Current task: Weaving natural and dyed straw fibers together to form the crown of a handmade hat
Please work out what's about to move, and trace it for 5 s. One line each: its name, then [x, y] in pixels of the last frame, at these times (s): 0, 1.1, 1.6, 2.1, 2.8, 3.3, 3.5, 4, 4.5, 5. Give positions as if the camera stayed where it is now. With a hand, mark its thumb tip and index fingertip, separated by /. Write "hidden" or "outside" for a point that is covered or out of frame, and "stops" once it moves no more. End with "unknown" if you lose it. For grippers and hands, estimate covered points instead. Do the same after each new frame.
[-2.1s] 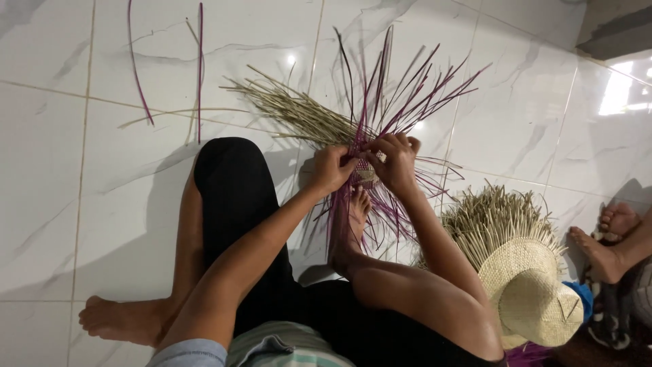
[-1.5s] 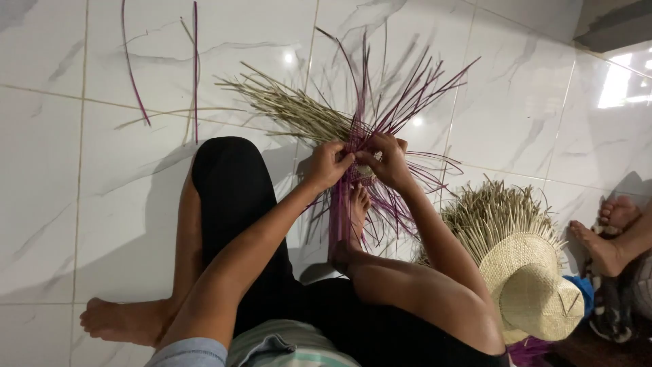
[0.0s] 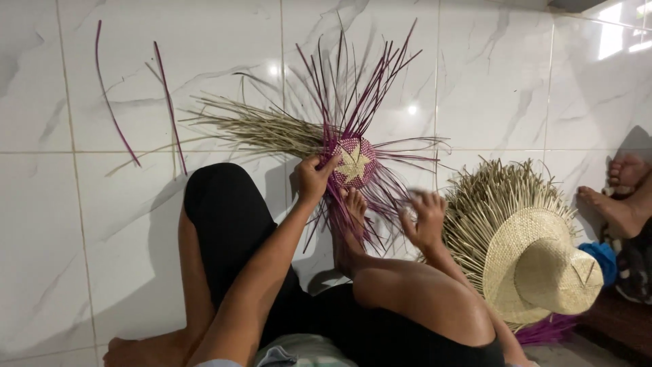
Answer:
purple and natural woven hat crown: [351, 163] [312, 178] [312, 178] [312, 178] [312, 178] [312, 178] [312, 178] [312, 178] [317, 171] [320, 169]
purple straw strand: [170, 107] [152, 80] [142, 79] [169, 92] hidden hidden hidden hidden [281, 158] [277, 156]
natural straw strand: [168, 146] hidden hidden hidden [306, 150] [307, 159] [310, 159] [329, 157] [348, 156] [347, 149]
left hand: [338, 158]/[325, 175] [178, 142]/[170, 129] [209, 120]/[209, 118] [222, 136]/[225, 134] [283, 144]/[284, 140] [289, 160]/[293, 158] [291, 162]/[296, 163] [285, 171]/[287, 168] [255, 160]/[257, 160] [249, 161]/[250, 161]
right hand: [392, 214]/[398, 200] [386, 128]/[385, 122] [271, 125]/[265, 114] [348, 79]/[341, 78] [311, 135]/[297, 133] [308, 157]/[309, 155] [315, 152]/[316, 150] [389, 128]/[376, 116] [341, 163]/[338, 163] [336, 161]/[337, 158]

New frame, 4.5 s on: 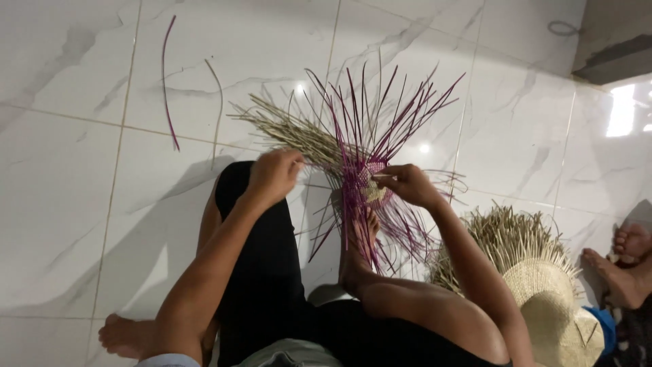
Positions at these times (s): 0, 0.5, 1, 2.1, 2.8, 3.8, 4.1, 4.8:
purple straw strand: [322, 167] [317, 165] [300, 171] [299, 173] hidden hidden hidden hidden
natural straw strand: [381, 176] [380, 170] [362, 175] [357, 171] [374, 166] hidden hidden hidden
left hand: [300, 165]/[301, 165] [292, 165]/[292, 165] [337, 179]/[338, 177] [339, 179]/[340, 177] [348, 181]/[349, 178] stops
right hand: [378, 180]/[375, 180] [372, 178]/[373, 176] [363, 180]/[365, 178] [358, 176]/[360, 174] [368, 174]/[371, 170] [369, 173]/[371, 170] [367, 176]/[366, 170] [359, 177]/[362, 175]

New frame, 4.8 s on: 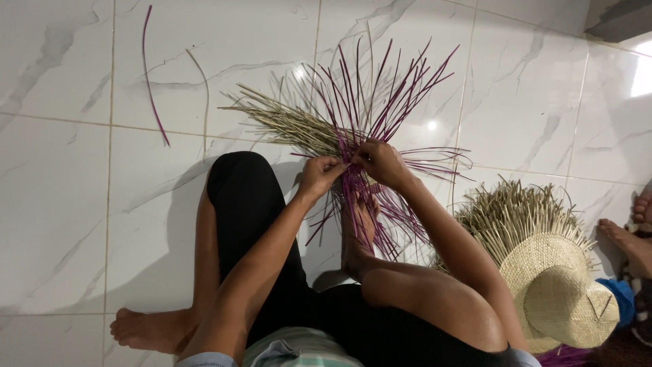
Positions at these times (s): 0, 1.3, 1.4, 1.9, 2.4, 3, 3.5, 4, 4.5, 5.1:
purple and natural woven hat crown: [365, 177] [366, 161] [366, 161] [368, 174] [369, 168] [366, 173] [367, 176] [368, 175] stops
left hand: [343, 166]/[343, 166] [376, 175]/[376, 188] [370, 171]/[373, 182] [346, 162]/[350, 163] [295, 144]/[291, 129] [342, 160]/[336, 155] [340, 164]/[342, 167] [345, 170]/[344, 165] stops
right hand: [354, 162]/[357, 160] [398, 104]/[392, 106] [414, 100]/[409, 98] [362, 155]/[363, 147] [367, 162]/[367, 158] [359, 164]/[363, 164] [359, 166]/[364, 166] [361, 168]/[359, 149] [373, 165]/[372, 163] [373, 157]/[369, 158]

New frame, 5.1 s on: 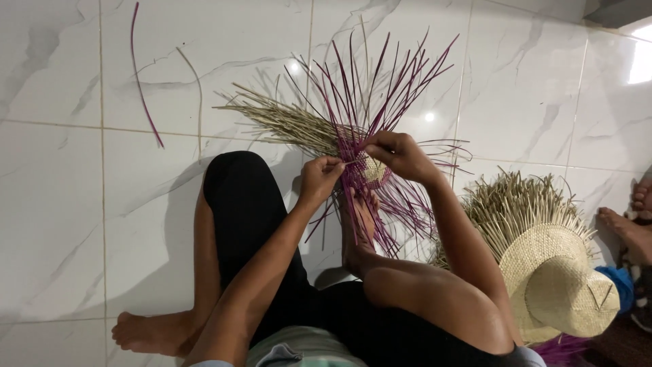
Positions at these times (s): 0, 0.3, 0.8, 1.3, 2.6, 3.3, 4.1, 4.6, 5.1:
purple and natural woven hat crown: [369, 169] [363, 174] [361, 175] [359, 175] stops
right hand: [370, 153]/[366, 154] [358, 169]/[360, 167] [353, 165]/[356, 161] [352, 166]/[355, 162] [348, 172]/[351, 163] [342, 164]/[346, 162] [343, 159]/[349, 153] [347, 156]/[353, 152] [349, 158]/[354, 159]

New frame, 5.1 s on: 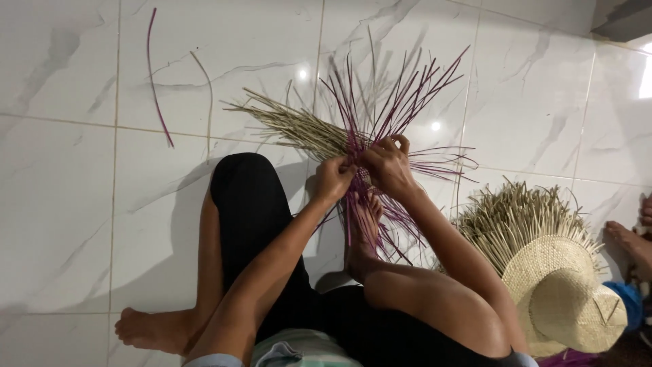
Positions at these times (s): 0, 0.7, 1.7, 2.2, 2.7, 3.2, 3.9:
purple and natural woven hat crown: [364, 174] [368, 176] [382, 163] [374, 164] [381, 169] [385, 164] [368, 170]
right hand: [357, 161]/[362, 163] [360, 151]/[366, 155] [369, 199]/[366, 189] [364, 170]/[361, 164] [319, 200]/[316, 198] [347, 184]/[345, 178] [370, 180]/[365, 159]

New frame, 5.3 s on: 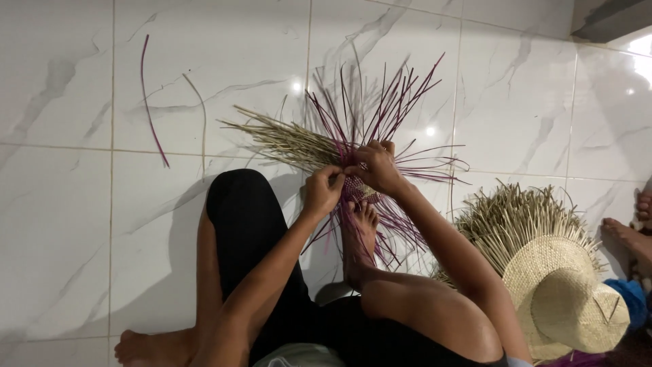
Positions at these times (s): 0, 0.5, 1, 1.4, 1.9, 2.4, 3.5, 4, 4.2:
right hand: [342, 175]/[353, 167] [347, 169]/[351, 168] [346, 173]/[353, 174] [348, 180]/[357, 175] [346, 171]/[354, 164] [355, 194]/[358, 189] [354, 159]/[356, 163] [351, 171]/[359, 168] [357, 178]/[364, 174]

